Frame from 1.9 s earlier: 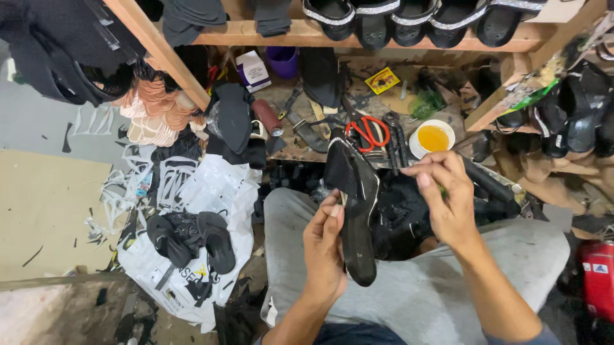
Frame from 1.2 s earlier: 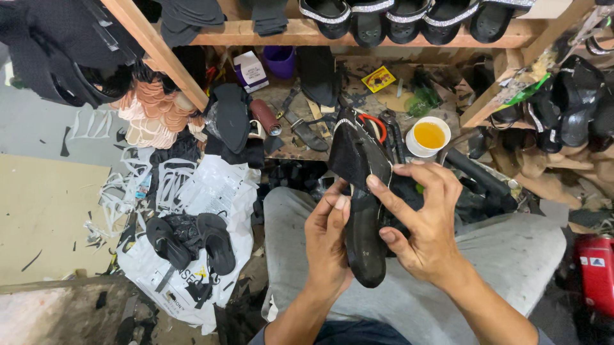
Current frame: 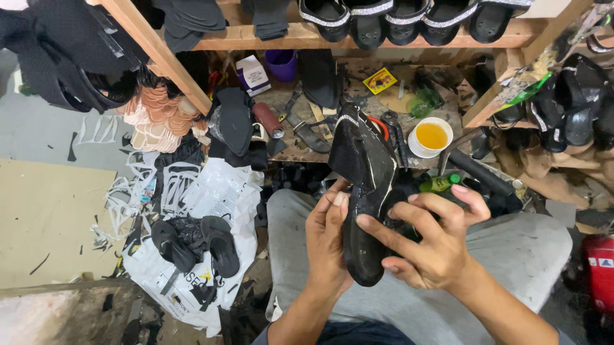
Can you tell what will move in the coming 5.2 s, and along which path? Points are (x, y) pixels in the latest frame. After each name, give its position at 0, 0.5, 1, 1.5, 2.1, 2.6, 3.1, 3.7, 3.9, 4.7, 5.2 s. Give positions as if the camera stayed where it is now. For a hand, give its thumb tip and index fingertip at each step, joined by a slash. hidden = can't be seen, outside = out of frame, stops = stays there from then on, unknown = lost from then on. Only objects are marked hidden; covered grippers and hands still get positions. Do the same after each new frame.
black pointed shoe with rhinestone strap: (365, 192) (368, 183) (374, 169) (373, 159) (371, 160) (368, 167) (350, 176) (343, 166) (348, 163) (351, 145) (360, 153)
left hand: (339, 199)/(351, 178) (346, 189)/(356, 170) (354, 178)/(360, 162) (354, 166)/(360, 154) (352, 166)/(360, 154) (346, 172)/(359, 166) (328, 181)/(341, 171) (325, 169)/(338, 164) (328, 169)/(340, 162) (324, 142)/(346, 141) (344, 159)/(345, 148)
right hand: (381, 260)/(366, 213) (390, 260)/(364, 226) (384, 211)/(376, 186) (386, 188)/(379, 166) (383, 184)/(378, 162) (382, 178)/(373, 157) (425, 131)/(433, 117) (379, 188)/(363, 176) (344, 204)/(337, 166) (358, 225)/(339, 175) (355, 221)/(340, 178)

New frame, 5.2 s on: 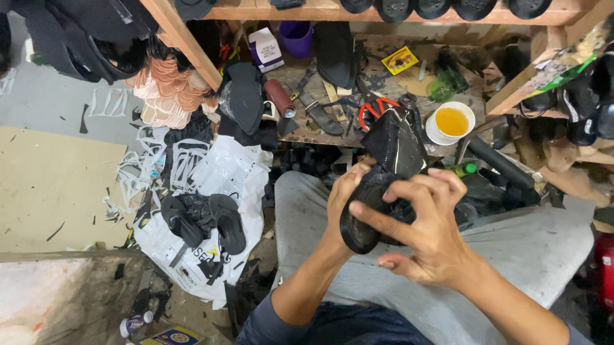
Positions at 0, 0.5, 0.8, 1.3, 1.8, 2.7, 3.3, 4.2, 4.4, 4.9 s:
black pointed shoe with rhinestone strap: (381, 177) (375, 197) (374, 206) (371, 212) (345, 180) (343, 212) (371, 222) (364, 227) (363, 229) (354, 228)
left hand: (363, 184)/(364, 169) (369, 200)/(372, 191) (360, 189)/(374, 192) (342, 184)/(372, 209) (304, 166)/(321, 149) (310, 166)/(335, 151) (344, 181)/(363, 167) (345, 181)/(364, 170) (344, 180)/(364, 170) (337, 176)/(356, 166)
right hand: (377, 266)/(361, 212) (362, 266)/(347, 225) (361, 267)/(344, 231) (428, 228)/(422, 140) (386, 221)/(401, 153) (433, 140)/(442, 134) (408, 187)/(383, 150) (410, 197)/(372, 180) (409, 200)/(368, 188) (399, 191)/(363, 170)

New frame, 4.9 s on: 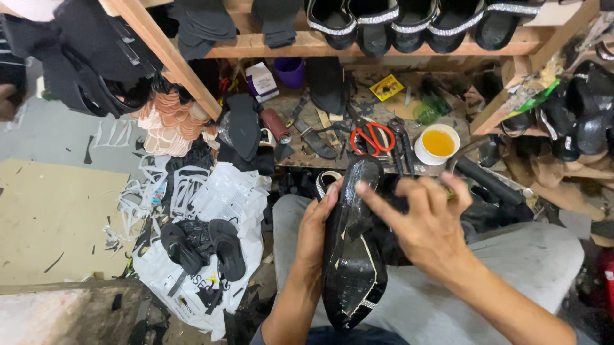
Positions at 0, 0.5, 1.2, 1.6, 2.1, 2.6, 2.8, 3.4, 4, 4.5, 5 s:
black pointed shoe with rhinestone strap: (353, 245) (339, 246) (343, 218) (353, 209) (337, 208) outside outside outside outside outside outside
left hand: (332, 189)/(352, 179) (314, 209)/(336, 208) (326, 194)/(344, 198) (332, 183)/(354, 186) (308, 192)/(332, 188) outside outside outside outside outside outside
right hand: (398, 203)/(359, 181) (439, 145)/(439, 122) (423, 155)/(427, 166) (370, 240)/(349, 221) (504, 155)/(496, 128) (597, 189)/outside (602, 183)/outside outside (587, 177)/outside (580, 175)/(608, 172) (574, 176)/outside

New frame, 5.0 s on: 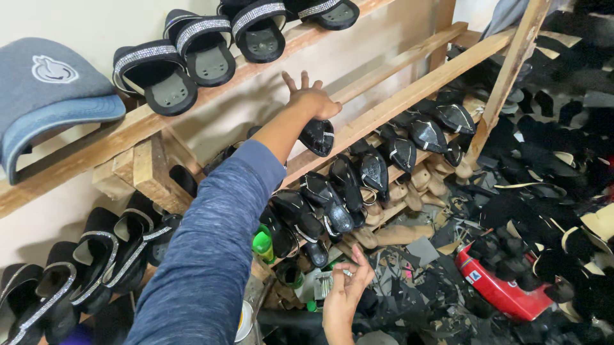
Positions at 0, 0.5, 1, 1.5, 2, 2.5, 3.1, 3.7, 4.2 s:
black pointed shoe with rhinestone strap: (317, 132) (309, 135) (304, 139) (296, 133) stops
black pointed shoe with rhinestone strap: (13, 299) (13, 299) (13, 299) (13, 299) (13, 299) outside outside outside outside
left hand: (348, 105)/(330, 91) (342, 108)/(324, 98) (348, 111)/(329, 104) outside outside outside outside outside outside
right hand: (336, 269)/(355, 247) (336, 267)/(354, 246) (336, 266)/(353, 245) (342, 260)/(359, 241) (275, 318)/(278, 280) outside outside outside/(214, 314) (229, 328)/(242, 319)

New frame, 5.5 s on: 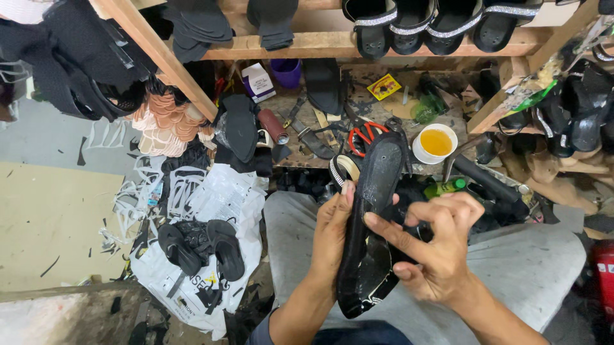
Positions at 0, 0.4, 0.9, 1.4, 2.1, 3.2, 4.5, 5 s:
black pointed shoe with rhinestone strap: (372, 225) (373, 230) (375, 233) (376, 240) (358, 240) (368, 216) (365, 222) (346, 222)
left hand: (345, 187)/(382, 187) (347, 189)/(384, 191) (350, 190)/(386, 195) (354, 199)/(379, 209) (333, 220)/(369, 222) (343, 199)/(365, 198) (344, 196)/(369, 193) (319, 197)/(345, 193)
right hand: (390, 270)/(371, 213) (389, 275)/(374, 224) (391, 280)/(375, 234) (398, 247)/(378, 216) (430, 145)/(435, 128) (401, 241)/(377, 195) (381, 266)/(361, 223) (425, 149)/(432, 132)

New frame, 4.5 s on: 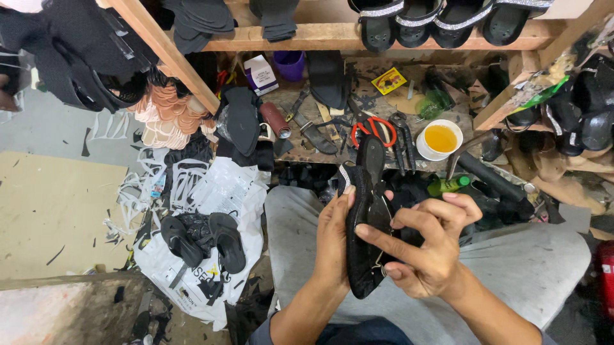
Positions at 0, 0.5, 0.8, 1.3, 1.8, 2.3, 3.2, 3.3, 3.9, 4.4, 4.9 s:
black pointed shoe with rhinestone strap: (367, 218) (348, 218) (350, 213) (373, 201) (378, 210) (381, 208) (383, 215) (384, 215) (387, 217) (388, 220) (379, 229)
left hand: (346, 192)/(372, 189) (321, 192)/(347, 189) (323, 193)/(345, 188) (348, 187)/(368, 183) (349, 190)/(369, 186) (354, 190)/(372, 189) (357, 191)/(377, 192) (360, 190)/(380, 193) (368, 188)/(388, 195) (368, 191)/(388, 193) (350, 201)/(374, 194)
right hand: (383, 263)/(363, 219) (430, 145)/(438, 128) (432, 142)/(443, 140) (383, 259)/(370, 197) (384, 261)/(378, 204) (385, 290)/(366, 234) (381, 293)/(366, 244) (378, 293)/(364, 249) (373, 283)/(361, 250) (372, 277)/(358, 252) (404, 257)/(415, 206)

